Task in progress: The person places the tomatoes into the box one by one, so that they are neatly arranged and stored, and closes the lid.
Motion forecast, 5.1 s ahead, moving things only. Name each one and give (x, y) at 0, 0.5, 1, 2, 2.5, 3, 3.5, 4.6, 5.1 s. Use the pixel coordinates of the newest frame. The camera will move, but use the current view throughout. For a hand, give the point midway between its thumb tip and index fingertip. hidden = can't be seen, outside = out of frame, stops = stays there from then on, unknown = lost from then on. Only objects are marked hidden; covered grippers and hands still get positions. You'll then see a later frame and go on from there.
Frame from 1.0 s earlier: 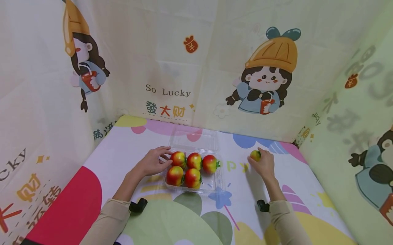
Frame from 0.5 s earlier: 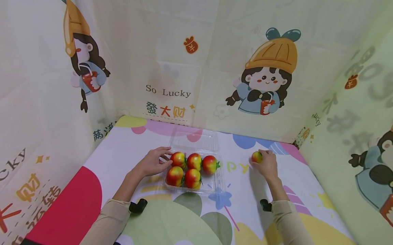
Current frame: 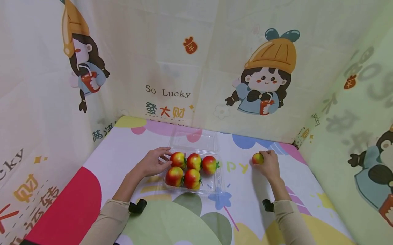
red and yellow tomato: (258, 159) (258, 159) (256, 158) (250, 160) (247, 161) (245, 163) (241, 163) (233, 163) (226, 166)
right hand: (259, 160) (259, 160) (257, 158) (251, 161) (247, 162) (245, 163) (242, 163) (233, 165) (226, 168)

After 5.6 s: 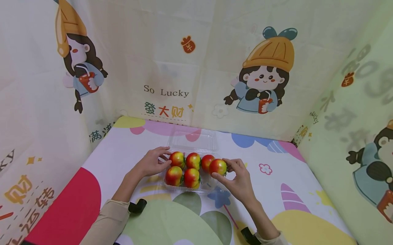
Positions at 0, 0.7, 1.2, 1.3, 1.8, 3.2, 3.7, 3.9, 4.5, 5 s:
red and yellow tomato: (218, 168) (212, 174) (209, 179) stops
left hand: (171, 161) (171, 160) (171, 160) (170, 160) (171, 160) (169, 143) (169, 139) stops
right hand: (217, 170) (211, 176) (210, 179) (210, 180) (211, 178) (220, 154) (219, 149) (219, 147) (219, 145) (219, 143)

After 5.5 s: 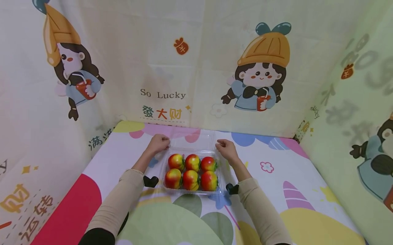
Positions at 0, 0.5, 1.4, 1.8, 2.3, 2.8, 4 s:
clear plastic box's hinged lid: (193, 139) (194, 134) (197, 126) (197, 126) (197, 130) (198, 138) (195, 155)
left hand: (168, 141) (168, 137) (170, 133) (168, 133) (164, 133) (164, 137) (162, 148)
right hand: (217, 144) (218, 140) (223, 136) (224, 137) (227, 139) (229, 145) (228, 157)

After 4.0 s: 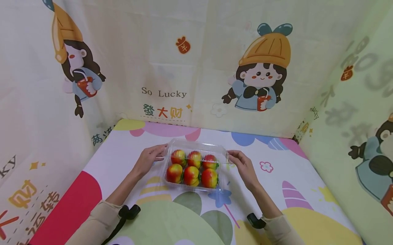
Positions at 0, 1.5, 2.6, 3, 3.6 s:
clear plastic box's hinged lid: (196, 154) (193, 166) (193, 167) (193, 166) hidden
left hand: (163, 147) (161, 177) (161, 186) (161, 186) unknown
right hand: (229, 156) (224, 190) stops

